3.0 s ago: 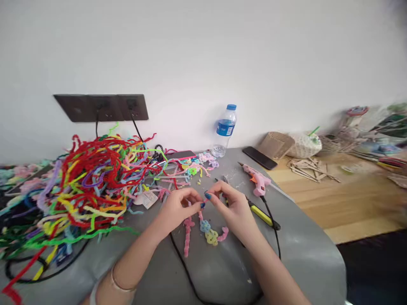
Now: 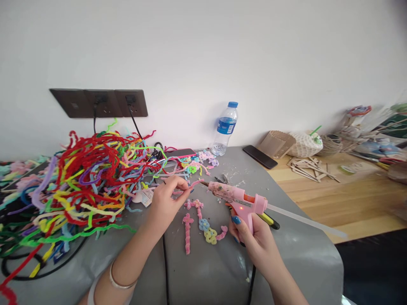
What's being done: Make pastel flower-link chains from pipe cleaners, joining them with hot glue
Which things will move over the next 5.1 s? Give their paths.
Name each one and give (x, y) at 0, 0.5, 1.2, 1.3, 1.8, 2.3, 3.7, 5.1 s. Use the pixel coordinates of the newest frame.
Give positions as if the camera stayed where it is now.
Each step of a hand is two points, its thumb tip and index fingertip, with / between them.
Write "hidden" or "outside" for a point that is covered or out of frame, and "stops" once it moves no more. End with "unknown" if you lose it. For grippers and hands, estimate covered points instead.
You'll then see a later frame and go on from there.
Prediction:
pink hot glue gun: (243, 202) (244, 200) (275, 177) (280, 170) (257, 172) (253, 175) (248, 170) (248, 170)
short pink pipe cleaner piece: (195, 183) (195, 183) (193, 180) (193, 180) (188, 176) (187, 178) stops
pastel pipe cleaner flower chain: (207, 228) (207, 228) (207, 228) (207, 228) (207, 228) (207, 228) (206, 229) (205, 213)
left hand: (186, 188)/(185, 192) (185, 187)/(185, 193) (182, 186)/(184, 192) (181, 186)/(184, 191) (178, 183)/(181, 185) (178, 184)/(182, 185) (177, 183)/(180, 186) (176, 184)/(177, 185)
right hand: (235, 215)/(242, 236) (234, 214)/(243, 236) (264, 190)/(258, 195) (272, 181)/(265, 181) (253, 172)/(251, 180) (250, 183)/(256, 190) (201, 205)/(200, 205) (202, 191)/(199, 184)

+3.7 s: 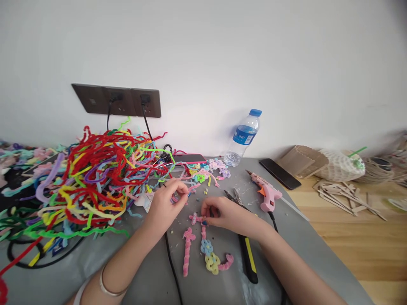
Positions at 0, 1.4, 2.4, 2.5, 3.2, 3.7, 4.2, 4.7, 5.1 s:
short pink pipe cleaner piece: (193, 188) (191, 187) (198, 194) (198, 194) (200, 195) (200, 196) (200, 197) (199, 210) (196, 218)
pastel pipe cleaner flower chain: (209, 252) (210, 233) (202, 223) (202, 223) (201, 222) (204, 222) (204, 221) (212, 233) (209, 241)
left hand: (182, 193)/(185, 197) (181, 193)/(183, 195) (188, 200)/(189, 206) (188, 199)/(189, 207) (189, 198)/(191, 209) (195, 201)/(194, 204) (194, 203)/(197, 199) (183, 190)/(185, 198) (187, 196)/(189, 199)
right hand: (206, 221)/(204, 221) (208, 206)/(206, 196) (210, 196)/(207, 187) (209, 195)/(206, 188) (209, 196)/(207, 188) (211, 195)/(208, 186) (211, 195)/(209, 185) (211, 203)/(206, 189) (204, 211)/(200, 192)

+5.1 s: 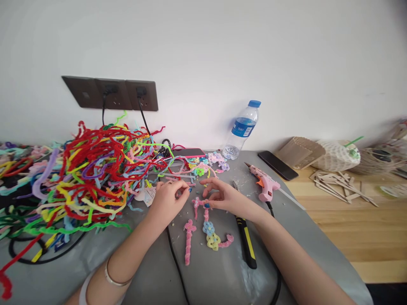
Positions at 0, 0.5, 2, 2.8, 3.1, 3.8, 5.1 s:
pink hot glue gun: (266, 183) (266, 183) hidden (277, 180) (277, 195) (234, 216) (230, 218)
left hand: (186, 189)/(189, 192) (190, 196)/(194, 199) (186, 193)/(191, 195) (187, 197)/(191, 199) (188, 197)/(192, 199) stops
right hand: (204, 203)/(200, 185) (206, 199)/(203, 199) (244, 173)/(243, 179) (272, 188)/(275, 197) (269, 213)/(270, 219) (231, 233)/(244, 253) (229, 237)/(241, 253)

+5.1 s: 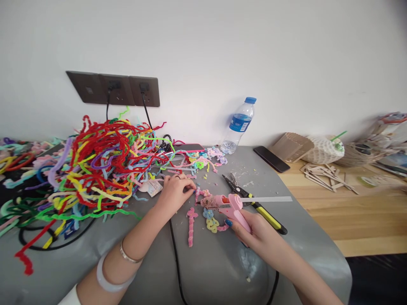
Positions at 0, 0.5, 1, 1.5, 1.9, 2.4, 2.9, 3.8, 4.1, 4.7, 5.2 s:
pink hot glue gun: (229, 204) (231, 204) (253, 192) (235, 200) (232, 200) (283, 165) (265, 172) stops
twisted pink pipe cleaner stem with flower: (191, 226) (191, 226) (191, 226) (191, 226) (191, 226) (191, 226) (191, 226) (192, 225) (185, 211) (191, 207) (193, 204)
left hand: (191, 188)/(195, 191) (191, 188)/(195, 191) (188, 186)/(193, 189) (186, 184)/(191, 185) (186, 184)/(191, 185) (186, 179)/(183, 190) (187, 187)/(178, 198) (176, 234)/(182, 237) (177, 221)/(179, 221) (181, 212)/(180, 209) (183, 216)/(187, 224)
right hand: (228, 220)/(240, 234) (230, 219)/(242, 236) (256, 206)/(256, 226) (235, 214)/(245, 231) (231, 214)/(236, 226) (275, 169)/(269, 174) (262, 171)/(261, 174) (269, 186)/(271, 184) stops

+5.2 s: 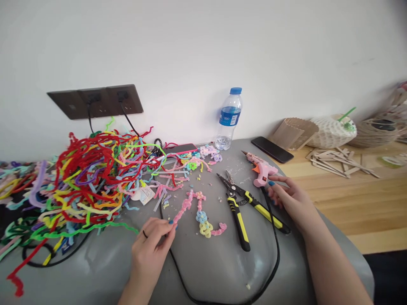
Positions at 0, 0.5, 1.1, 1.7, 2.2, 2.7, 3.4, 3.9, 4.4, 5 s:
left hand: (171, 224)/(173, 233) (171, 225)/(180, 231) (170, 225)/(174, 236) (176, 226)/(178, 245) (177, 227)/(179, 242) (178, 228)/(185, 228) (179, 224)/(188, 217) (178, 224)/(188, 217) (178, 223)/(187, 216) (178, 210)/(186, 212)

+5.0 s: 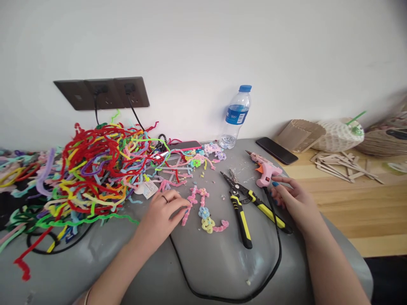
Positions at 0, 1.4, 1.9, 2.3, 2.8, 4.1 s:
right hand: (270, 184)/(271, 181) (271, 181)/(270, 179) (270, 182)/(272, 179) (271, 183)/(271, 178) (269, 182)/(272, 179) (231, 225)/(227, 220)

